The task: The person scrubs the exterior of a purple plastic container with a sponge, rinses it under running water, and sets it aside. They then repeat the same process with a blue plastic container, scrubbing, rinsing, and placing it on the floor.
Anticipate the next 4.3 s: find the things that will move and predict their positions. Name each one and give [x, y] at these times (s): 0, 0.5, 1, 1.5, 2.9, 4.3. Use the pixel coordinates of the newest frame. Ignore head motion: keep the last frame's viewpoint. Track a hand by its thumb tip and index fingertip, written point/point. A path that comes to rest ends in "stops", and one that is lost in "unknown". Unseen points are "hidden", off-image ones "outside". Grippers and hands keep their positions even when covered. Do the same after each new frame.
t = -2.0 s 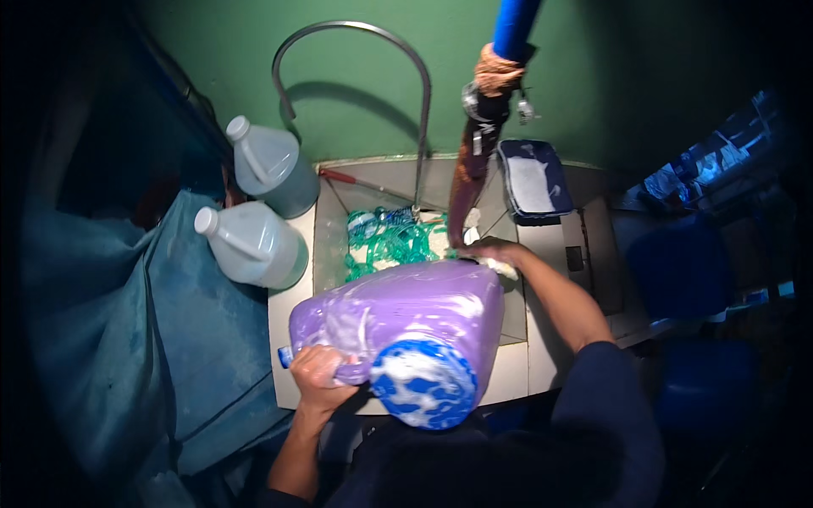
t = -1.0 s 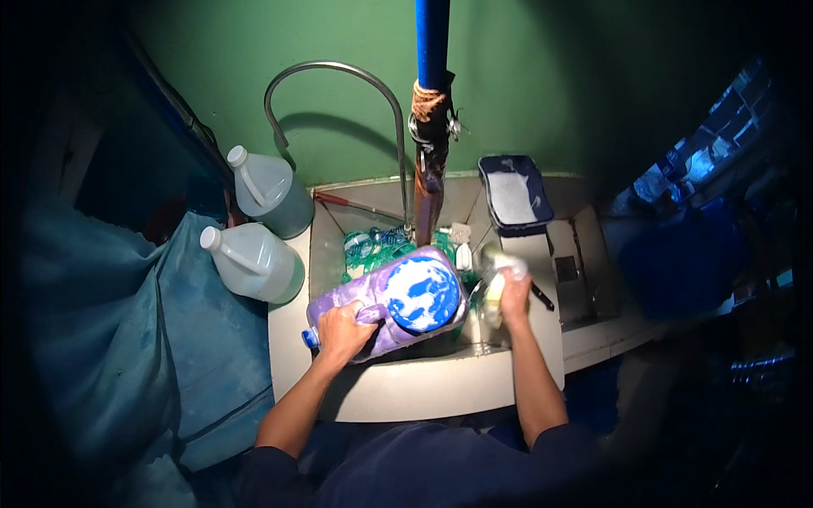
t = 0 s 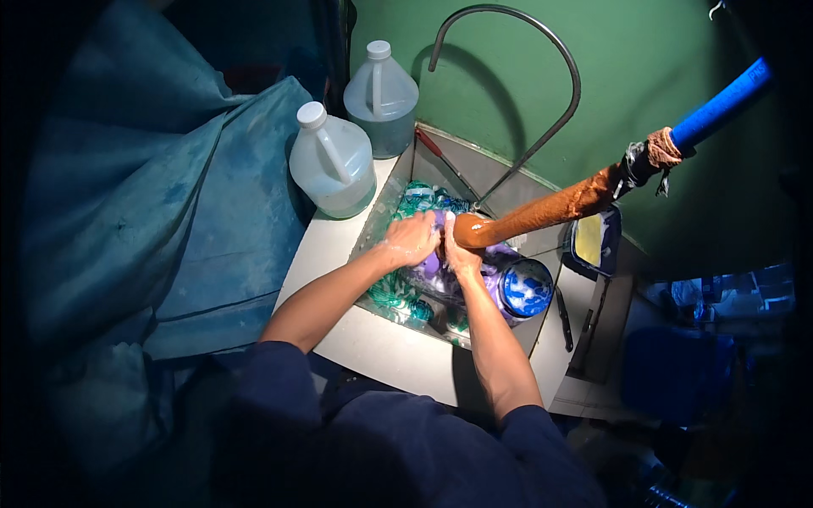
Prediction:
purple plastic water container: [473, 273] [463, 276] [466, 273] [462, 274] [461, 261] [465, 276]
large round blue lid: [525, 288] [535, 284] [526, 285] [490, 256] [501, 196] [507, 286]
blue hose with brown cloth sleeve: [546, 212] [516, 199] [527, 209] [487, 158] [566, 195] [530, 204]
left hand: [438, 233]/[428, 223] [416, 227]/[420, 226] [414, 239]/[422, 213] [396, 212]/[404, 217] [483, 224]/[445, 208] [466, 276]/[462, 251]
right hand: [441, 214]/[450, 221] [420, 237]/[426, 234] [429, 222]/[437, 222] [400, 227]/[405, 225] [544, 240]/[547, 239] [461, 221]/[455, 216]

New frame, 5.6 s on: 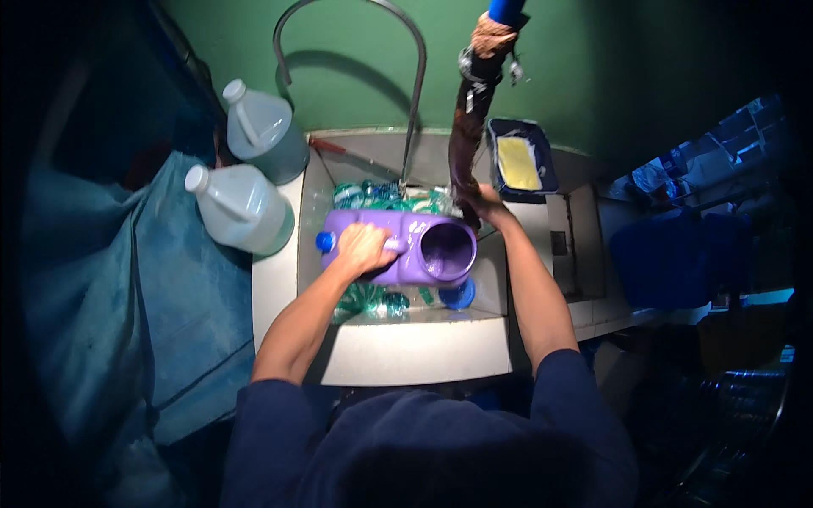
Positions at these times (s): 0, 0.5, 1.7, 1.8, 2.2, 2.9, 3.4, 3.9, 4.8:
purple plastic water container: [400, 250] [387, 226] [500, 211] [513, 224] [516, 263] [477, 259] [506, 254] [496, 233] [414, 223]
blue hose with brown cloth sleeve: [466, 146] [452, 155] [474, 106] stops
left hand: [393, 254]/[384, 244] [317, 238]/[308, 228] [385, 211]/[399, 205] [393, 241]/[408, 231] [409, 260]/[392, 279] [355, 133]/[410, 91] [340, 132]/[365, 118] [361, 208]/[375, 206] [272, 215]/[261, 208]
right hand: [452, 189]/[453, 197] [486, 203]/[477, 192] [610, 261]/[578, 202] [628, 267]/[592, 211] [620, 290]/[587, 240] [568, 347]/[550, 333] [573, 350]/[565, 336] [555, 400]/[659, 315] [550, 311]/[540, 295]

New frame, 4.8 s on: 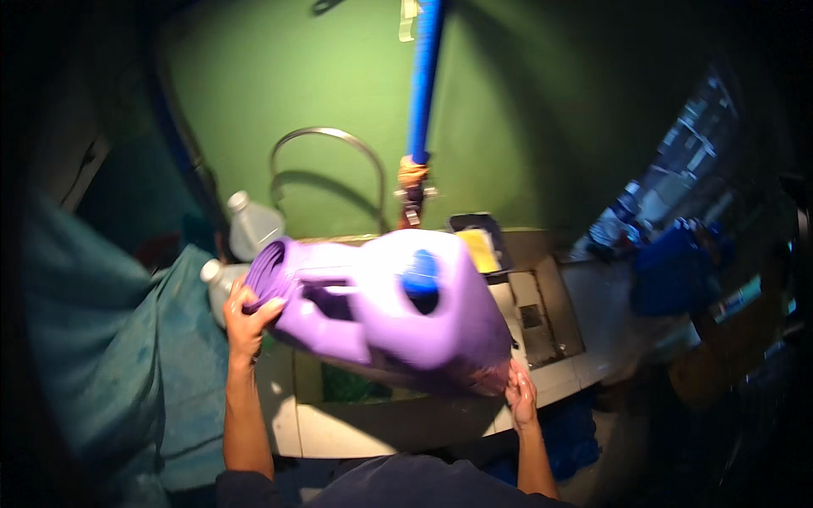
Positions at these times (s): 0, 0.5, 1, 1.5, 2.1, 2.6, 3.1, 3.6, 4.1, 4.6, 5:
purple plastic water container: [387, 311] [384, 332] [401, 335] [397, 329] [424, 314] [517, 334] [477, 319] [481, 326] [444, 317] [501, 332] [538, 364]
blue hose with brown cloth sleeve: [412, 213] [394, 232] [404, 265] [419, 247] [403, 249] stops
left hand: [275, 305]/[265, 300] [393, 335]/[367, 320] [364, 298]/[349, 285] [380, 327]/[351, 323] [397, 296]/[361, 282] [412, 285]/[408, 262] [338, 229]/[351, 224] [371, 310]/[385, 310] [419, 343]/[437, 345] [399, 293]/[390, 296] [565, 317]/[534, 247]
right hand: [520, 370]/[510, 360] [360, 265]/[364, 276] [350, 323]/[357, 303] [405, 273]/[407, 279] [544, 291]/[528, 285] [566, 380]/[555, 371] [552, 402]/[544, 394] [570, 422]/[615, 369] [403, 418]/[440, 335] [618, 428]/[630, 400] [659, 390]/[687, 356]

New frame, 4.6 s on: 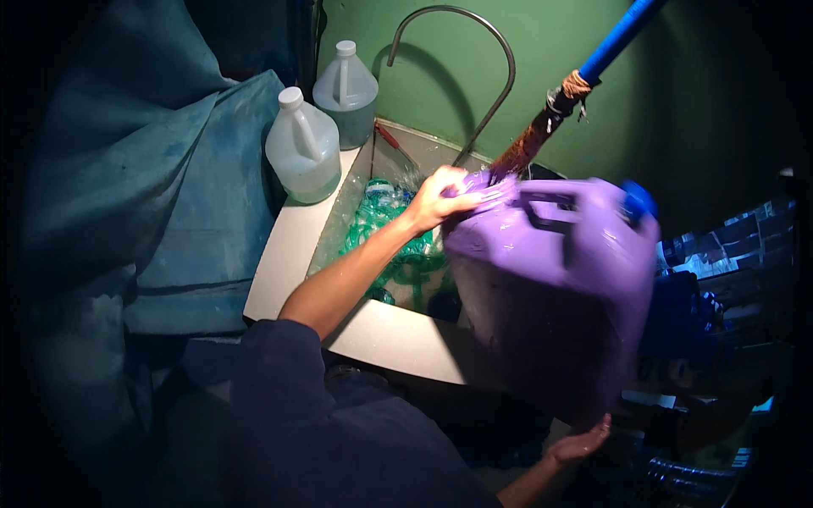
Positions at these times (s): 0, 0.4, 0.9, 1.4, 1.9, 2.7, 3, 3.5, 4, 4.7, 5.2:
purple plastic water container: [553, 286] [586, 325] [574, 309] [574, 311] [577, 309] [573, 304] [571, 310] [573, 299] [588, 312] [656, 354] [582, 272]
large round blue lid: [445, 306] [445, 306] [445, 306] [445, 306] [446, 309] [441, 253] [446, 252] [414, 257] [626, 237] [711, 317] [638, 269]
left hand: [478, 201]/[464, 201] [628, 294]/[633, 215] [476, 298]/[476, 296] [481, 305]/[472, 297] [438, 325]/[446, 316] [432, 237]/[448, 253] [446, 236]/[448, 237] [412, 282]/[412, 251] [615, 290]/[649, 233] [480, 257]/[512, 240] [379, 334]/[386, 320]
right hand: [598, 437]/[617, 416] [660, 413]/[692, 396] [649, 315]/[669, 296] [653, 332]/[675, 312] [657, 356]/[686, 332] [658, 345]/[679, 329] [654, 354]/[682, 333] [644, 328]/[668, 306] [637, 325]/[662, 303] [696, 376]/[707, 367] [614, 262]/[624, 268]

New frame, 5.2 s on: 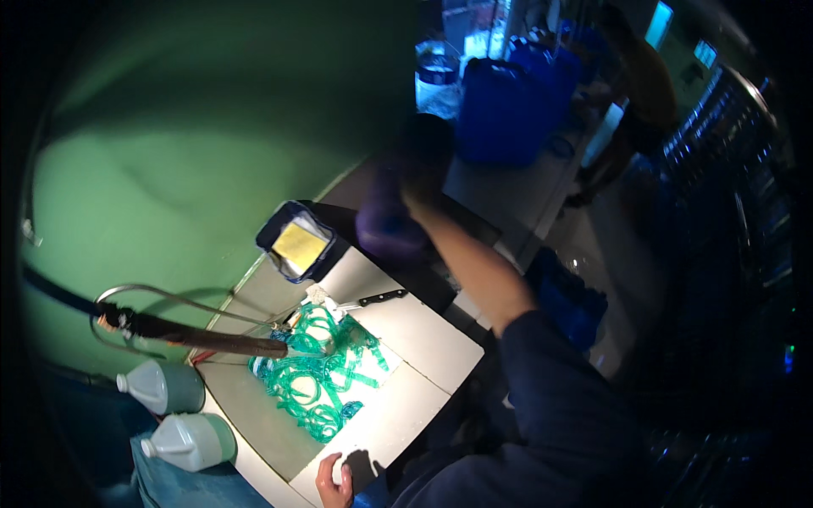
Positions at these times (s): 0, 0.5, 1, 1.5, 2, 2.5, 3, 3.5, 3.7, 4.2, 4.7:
purple plastic water container: [400, 210] [385, 197] stops
large round blue lid: [427, 137] [412, 153] [412, 153] [412, 153] hidden hidden hidden hidden hidden hidden hidden
blue plastic water container: hidden [574, 350] [551, 373] [597, 352] [274, 502] [281, 418] [290, 405] [294, 406] [294, 405] [298, 403] [305, 402]
printed plastic cap seal: hidden hidden hidden hidden [479, 460] [309, 428] [276, 414] [281, 414] stops
left hand: [347, 466]/[338, 454] [443, 390]/[444, 371] [462, 371]/[454, 342] [487, 358]/[477, 334] [306, 498]/[263, 448] [289, 421]/[274, 410] [263, 410]/[267, 403] [277, 414]/[279, 413] stops
right hand: [400, 172]/[415, 158] [480, 277]/[481, 266] [552, 375]/[557, 376] [638, 368]/[643, 355] [497, 434]/[478, 385] [302, 410]/[295, 394] [305, 403]/[296, 387] [288, 422]/[268, 407] [287, 420]/[266, 406] [284, 414]/[266, 401] [284, 413]/[267, 401]

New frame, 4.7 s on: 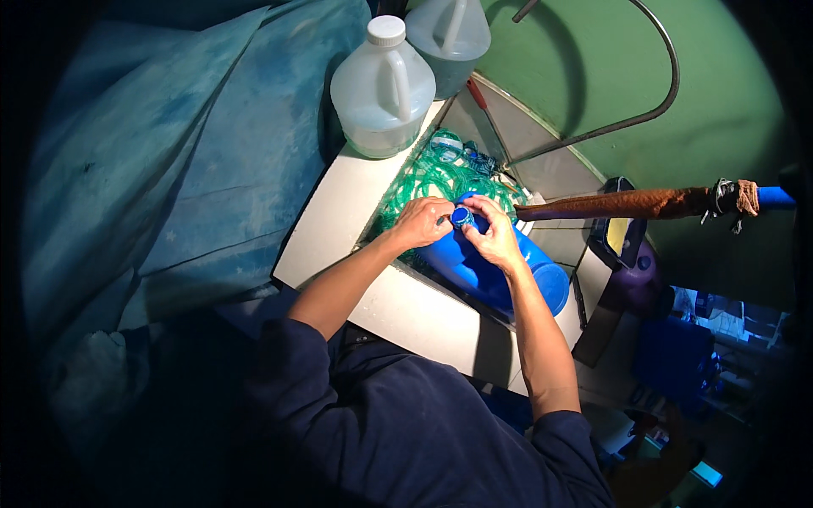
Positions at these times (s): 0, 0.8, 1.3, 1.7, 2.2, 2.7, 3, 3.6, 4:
yellow sponge: [617, 235] [617, 235] [617, 235] [617, 235] [617, 235] [617, 235] [605, 216] [523, 247] [545, 261]
blue plastic water container: [493, 264] [491, 263] [493, 262] [493, 259] [492, 257] [490, 255] [487, 245] [487, 243] [483, 238]
left hand: [449, 220]/[443, 216] [451, 212]/[445, 218] [447, 223]/[443, 224] [437, 214]/[431, 212] [456, 196]/[451, 184] [510, 266]/[501, 245] [496, 258]/[480, 231] [498, 255]/[485, 233] [510, 238]/[502, 220]
right hand: [460, 229]/[466, 202] [455, 233]/[466, 210] [459, 231]/[467, 202] [455, 233]/[471, 188] [539, 212]/[562, 215] [539, 251]/[560, 233] [597, 224]/[618, 207] [521, 251]/[524, 235] [524, 247]/[534, 235]

